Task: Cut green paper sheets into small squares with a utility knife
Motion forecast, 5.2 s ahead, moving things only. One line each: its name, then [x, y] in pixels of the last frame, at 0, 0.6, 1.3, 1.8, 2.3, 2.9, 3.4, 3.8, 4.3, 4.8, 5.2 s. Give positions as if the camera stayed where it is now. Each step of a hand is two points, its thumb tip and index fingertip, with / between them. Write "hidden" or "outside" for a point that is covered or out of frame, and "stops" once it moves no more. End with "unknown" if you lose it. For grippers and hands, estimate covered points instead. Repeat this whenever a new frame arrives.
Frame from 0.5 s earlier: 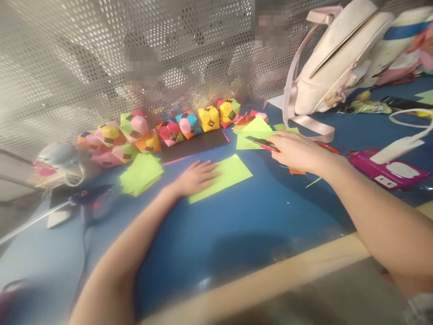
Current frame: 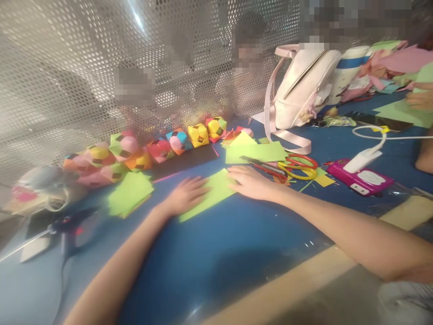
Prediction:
green paper strip: [210, 192] [209, 194] [211, 181] [209, 178] [192, 173] [170, 165] [183, 175] [193, 195] [214, 194] [233, 189] [234, 194]
green paper strip: hidden hidden [211, 204] [211, 204] [204, 195] [225, 166] [235, 165] [226, 167] stops
left hand: [202, 199]/[210, 190] [201, 195]/[206, 184] [185, 184]/[184, 172] [179, 178]/[177, 167] unknown
right hand: [230, 183]/[225, 178] [228, 181]/[223, 172] [237, 161]/[239, 164] [237, 154]/[228, 165] [226, 188]/[221, 186] [244, 164]/[239, 160] [242, 165]/[239, 164] [230, 161]/[216, 166] [246, 186]/[241, 181] [253, 165]/[252, 160] [247, 170]/[249, 168]

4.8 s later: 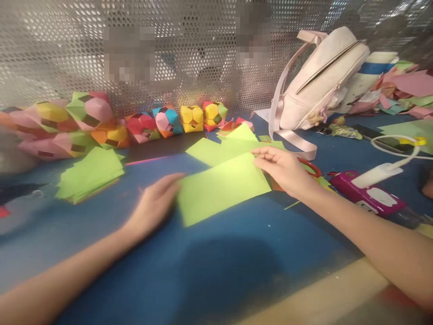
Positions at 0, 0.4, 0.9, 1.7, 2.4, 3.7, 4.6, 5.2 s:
green paper strip: [222, 187] [222, 193] [221, 208] [220, 197] [210, 186] [205, 177] [216, 183] [205, 165]
right hand: [251, 161]/[250, 155] [242, 166]/[246, 164] [228, 209]/[225, 217] [217, 231]/[221, 224] [224, 195]/[227, 188] [220, 196]/[226, 203] [213, 213]/[214, 215] [243, 144]/[235, 138]

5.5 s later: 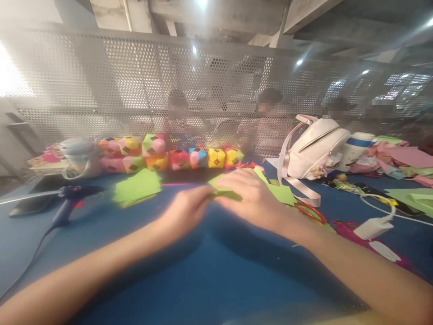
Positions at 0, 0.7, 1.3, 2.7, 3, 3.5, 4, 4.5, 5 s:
green paper strip: [226, 189] [224, 214] [219, 223] [216, 223] [217, 224] [218, 223] [222, 224] stops
left hand: [209, 198]/[218, 200] [212, 200]/[207, 207] [205, 212]/[208, 208] [207, 211]/[210, 214] [206, 211]/[210, 213] [205, 209]/[210, 210] [218, 231]/[218, 230] [222, 242]/[218, 229] [221, 246]/[223, 228]
right hand: [217, 195]/[214, 191] [224, 189]/[225, 194] [222, 207]/[218, 201] [224, 243]/[218, 246] [230, 243]/[215, 248] [228, 248]/[215, 250] [233, 215]/[218, 209] [231, 213]/[220, 207] [231, 211]/[221, 204]

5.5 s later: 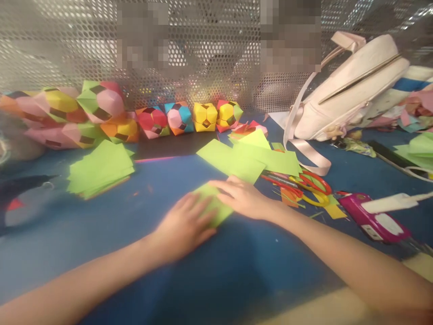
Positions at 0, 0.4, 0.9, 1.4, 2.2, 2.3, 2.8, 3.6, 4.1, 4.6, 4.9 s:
green paper strip: [215, 203] [214, 202] [214, 205] [213, 205] [213, 208] [214, 209] [207, 204] stops
left hand: [215, 229]/[216, 212] [215, 228]/[218, 209] [209, 231]/[214, 208] [209, 231]/[213, 208] [217, 224]/[216, 195] [217, 229]/[216, 195] [213, 235]/[213, 235] [228, 258]/[219, 241] [227, 261]/[222, 235] [227, 289]/[216, 255] [224, 304]/[216, 256]
right hand: [218, 195]/[209, 183] [227, 204]/[214, 189] [232, 204]/[217, 187] [226, 207]/[219, 206] [227, 208]/[221, 208] [228, 207]/[221, 207] [229, 206]/[219, 206] [230, 224]/[221, 226] [232, 228]/[223, 224] [239, 236]/[227, 222] [235, 258]/[228, 218]

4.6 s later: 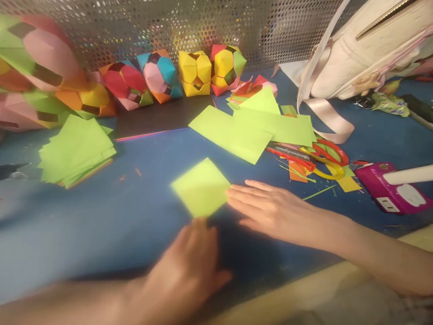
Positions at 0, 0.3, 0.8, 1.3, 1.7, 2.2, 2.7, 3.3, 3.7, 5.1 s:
red utility knife: [290, 156] [290, 156] [290, 156] [290, 156] [290, 156] [288, 153] [340, 174] [279, 188] stops
green paper strip: [202, 189] [201, 188] [203, 188] [214, 186] stops
left hand: [227, 269]/[215, 237] [225, 280]/[215, 237] [230, 260]/[214, 246] [212, 205]/[217, 182] [213, 203]/[213, 173] [212, 202]/[213, 171] [213, 201]/[211, 172] [213, 200]/[212, 172] [213, 200]/[211, 172] [209, 200]/[218, 171]
right hand: [239, 218]/[226, 203] [235, 238]/[227, 199] [230, 245]/[219, 214] [236, 217]/[228, 207] [240, 216]/[229, 210] [285, 154]/[282, 149] [355, 184]/[343, 170] [295, 194]/[282, 185] stops

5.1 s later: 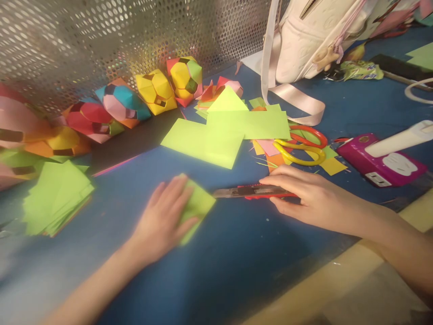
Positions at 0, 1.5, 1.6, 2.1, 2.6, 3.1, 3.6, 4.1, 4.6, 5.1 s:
red utility knife: [256, 191] [251, 195] [248, 197] [250, 197] [251, 204] [248, 205] [245, 210] [243, 216] [239, 220] [236, 222]
left hand: [194, 217]/[195, 186] [192, 216]/[198, 195] [193, 215]/[199, 194] [194, 220]/[208, 202] [194, 220]/[210, 203] [195, 221]/[211, 203] [196, 222]/[210, 203] [201, 229]/[210, 202] [193, 216]/[210, 201] [193, 217]/[209, 202]
right hand: [275, 195]/[259, 187] [269, 195]/[252, 190] [268, 199]/[252, 192] [269, 201]/[253, 194] [270, 208]/[253, 201] [270, 211]/[253, 207] [268, 215]/[253, 213] [267, 220]/[250, 216] [265, 224]/[252, 228] [263, 226]/[258, 235]

